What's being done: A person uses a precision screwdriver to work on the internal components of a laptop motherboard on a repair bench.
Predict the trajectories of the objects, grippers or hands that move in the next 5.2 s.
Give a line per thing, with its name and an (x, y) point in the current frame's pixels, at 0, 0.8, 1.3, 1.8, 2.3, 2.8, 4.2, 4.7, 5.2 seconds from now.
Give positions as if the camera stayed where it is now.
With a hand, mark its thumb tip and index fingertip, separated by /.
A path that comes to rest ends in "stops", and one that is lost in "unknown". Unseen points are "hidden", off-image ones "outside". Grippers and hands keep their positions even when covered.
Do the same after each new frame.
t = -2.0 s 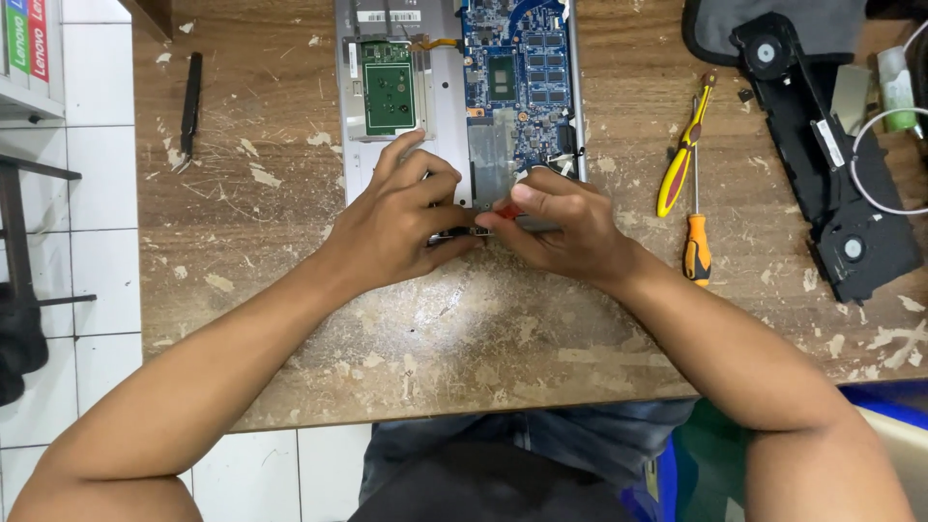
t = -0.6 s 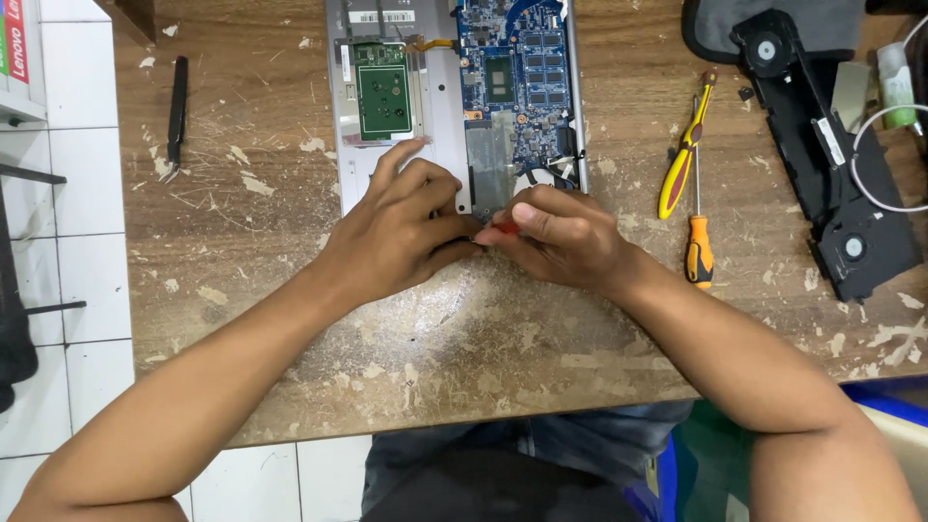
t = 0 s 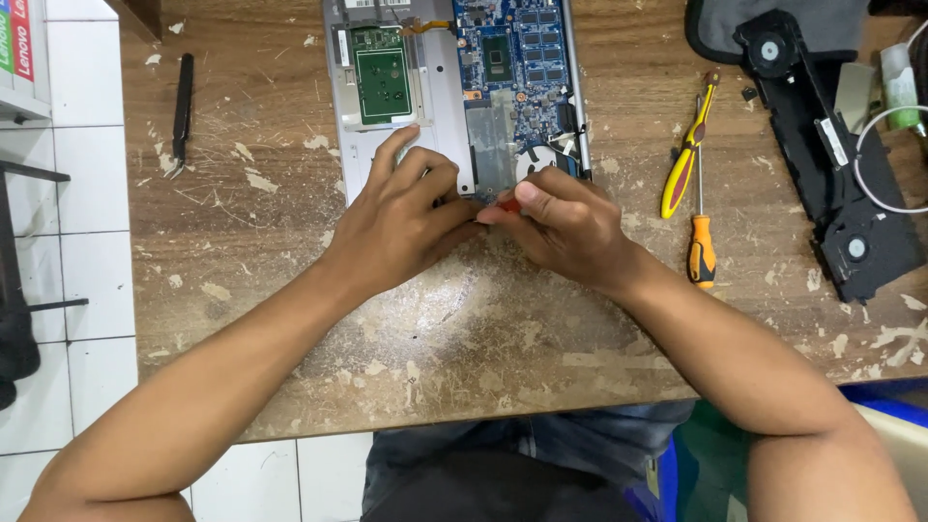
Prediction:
small red precision screwdriver: (508, 206) (504, 201) (494, 206) (511, 199) (506, 199) (528, 180) (524, 200) (520, 199) hidden
left hand: (479, 224)/(463, 218) (481, 226)/(470, 211) (481, 228)/(469, 209) (479, 226)/(471, 209) (478, 224)/(467, 212) (464, 204)/(471, 202) (533, 216)/(512, 201) (531, 206)/(504, 202) (525, 221)/(530, 209)
right hand: (484, 215)/(516, 187) (486, 205)/(505, 178) (485, 215)/(485, 195) (497, 208)/(509, 183) (495, 207)/(507, 182) (507, 193)/(534, 157) (509, 207)/(519, 202) (505, 193)/(527, 209) (518, 206)/(494, 199)

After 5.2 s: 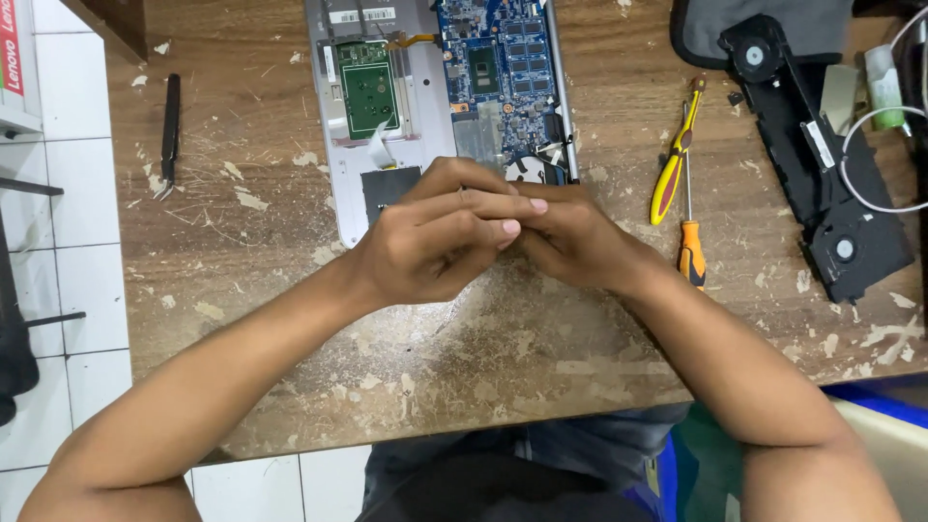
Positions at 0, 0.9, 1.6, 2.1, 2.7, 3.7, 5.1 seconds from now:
left hand: (510, 245)/(516, 233) (508, 223)/(507, 212) (505, 222)/(522, 214) (520, 237)/(521, 219) (515, 228)/(514, 213) (508, 227)/(514, 210) (507, 246)/(513, 238)
right hand: (506, 225)/(483, 219) (497, 222)/(488, 222) (496, 223)/(485, 232) (496, 225)/(481, 228) (488, 229)/(488, 227) (501, 226)/(488, 224) (485, 245)/(486, 227)

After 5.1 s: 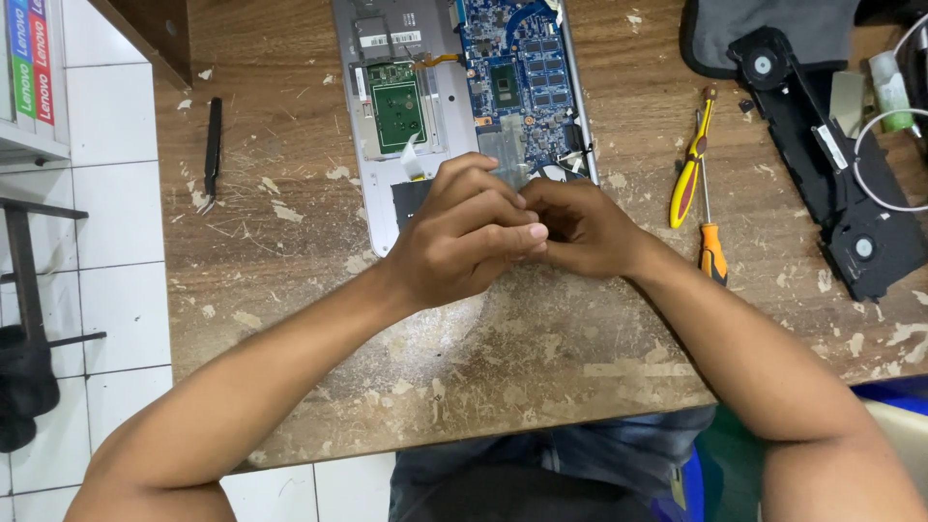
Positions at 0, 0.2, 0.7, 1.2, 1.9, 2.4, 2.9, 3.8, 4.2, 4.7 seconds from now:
left hand: (538, 245)/(544, 237) (540, 240)/(544, 235) (537, 244)/(536, 229) (525, 228)/(538, 212) (525, 238)/(554, 216) (518, 230)/(552, 208) (528, 228)/(553, 210) (538, 241)/(546, 232) stops
right hand: (512, 247)/(512, 230) (518, 237)/(519, 236) (515, 250)/(513, 235) (521, 224)/(506, 232) (514, 231)/(513, 230) (517, 228)/(516, 226) (523, 229)/(509, 226) (511, 238)/(515, 226) stops

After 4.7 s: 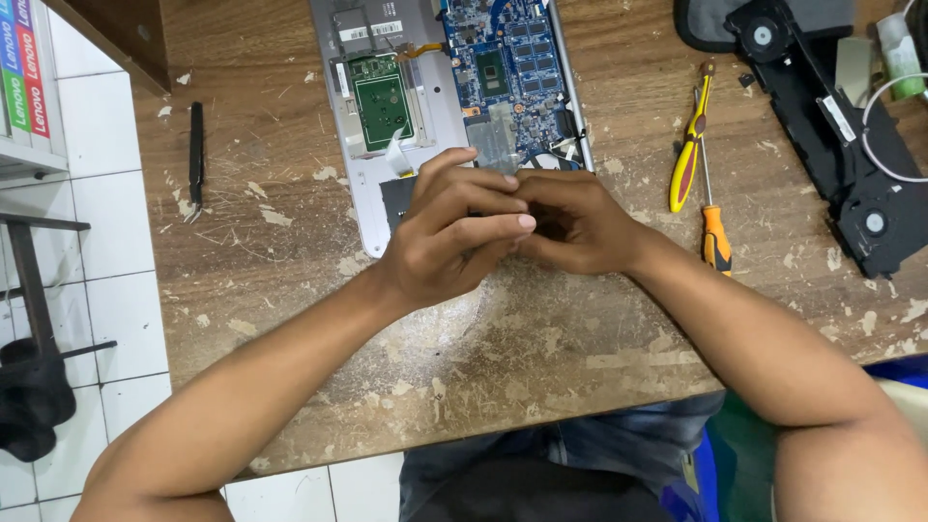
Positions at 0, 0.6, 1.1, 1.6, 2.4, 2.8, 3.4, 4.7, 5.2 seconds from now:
left hand: (522, 233)/(533, 224) (522, 237)/(537, 207) (518, 220)/(531, 185) (527, 227)/(532, 194) (509, 220)/(532, 187) (521, 225)/(526, 186) (506, 222)/(530, 185) (517, 235)/(522, 195) (517, 231)/(532, 191)
right hand: (503, 239)/(503, 223) (511, 227)/(497, 213) (512, 218)/(500, 213) (493, 222)/(492, 209) (508, 222)/(486, 213) (503, 224)/(495, 213) (504, 219)/(489, 215) (500, 224)/(489, 223) (509, 214)/(492, 213)

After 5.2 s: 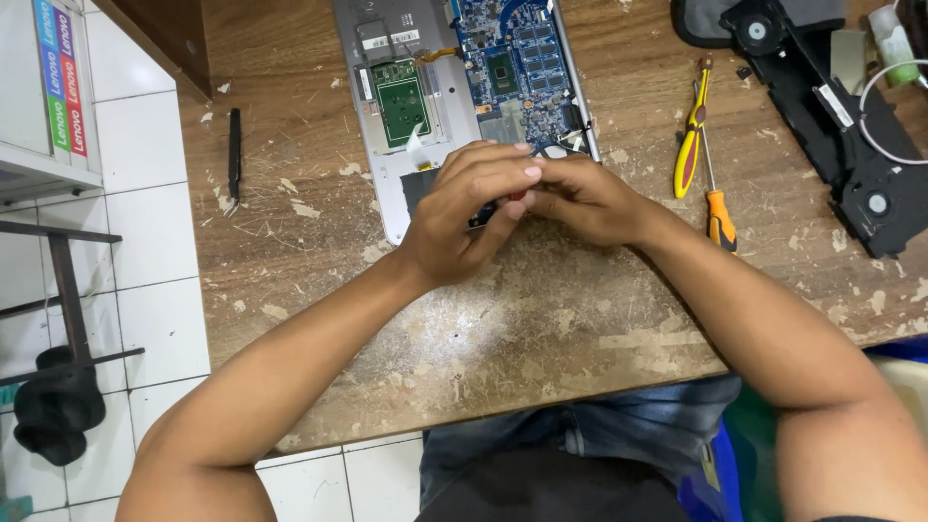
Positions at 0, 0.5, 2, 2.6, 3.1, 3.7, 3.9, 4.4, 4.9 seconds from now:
small red precision screwdriver: (518, 196) (522, 194) (524, 181) (530, 170) (533, 186) (527, 186) (524, 187) (525, 188) (545, 202)
left hand: (531, 205)/(544, 168) (525, 195)/(547, 166) (516, 191)/(535, 159) (536, 175)/(545, 153) (555, 194)/(562, 160) (548, 192)/(543, 160) (542, 200)/(553, 161) (543, 199)/(551, 166) (551, 223)/(576, 178)
right hand: (523, 198)/(506, 197) (520, 202)/(507, 202) (528, 198)/(505, 182) (516, 201)/(511, 189) (521, 204)/(518, 176) (523, 216)/(509, 190) (524, 203)/(502, 196) (523, 205)/(505, 194) (528, 226)/(501, 209)

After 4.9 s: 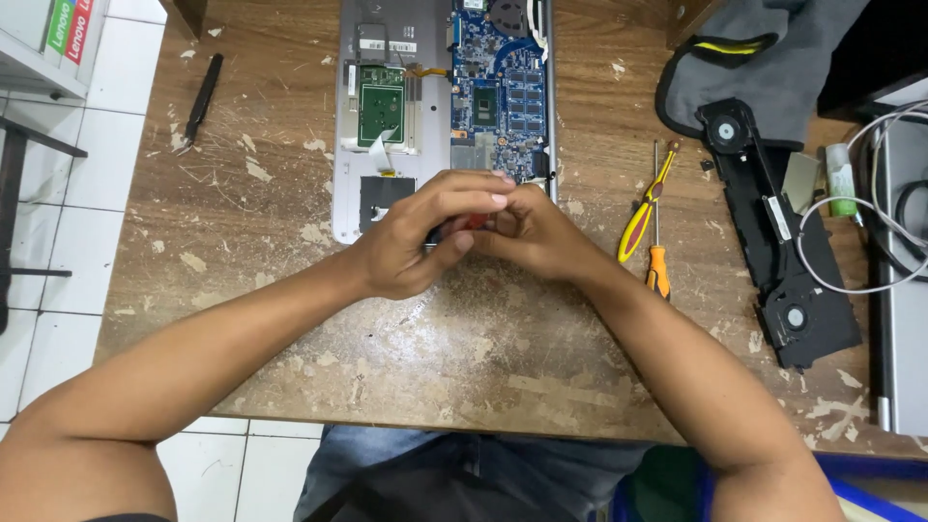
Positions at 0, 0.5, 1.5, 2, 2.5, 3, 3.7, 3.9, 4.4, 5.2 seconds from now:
left hand: (469, 241)/(505, 206) (483, 231)/(483, 202) (459, 224)/(482, 202) (459, 220)/(484, 203) (458, 220)/(484, 201) (448, 220)/(487, 196) (460, 223)/(481, 197) (473, 223)/(476, 197) (476, 223)/(480, 202) (463, 219)/(480, 197)
right hand: (456, 242)/(435, 218) (465, 241)/(461, 225) (458, 247)/(436, 213) (467, 238)/(444, 219) (463, 234)/(441, 224) (463, 223)/(437, 211) (466, 233)/(446, 222) (459, 237)/(446, 218) (455, 241)/(441, 218) (465, 235)/(440, 220)

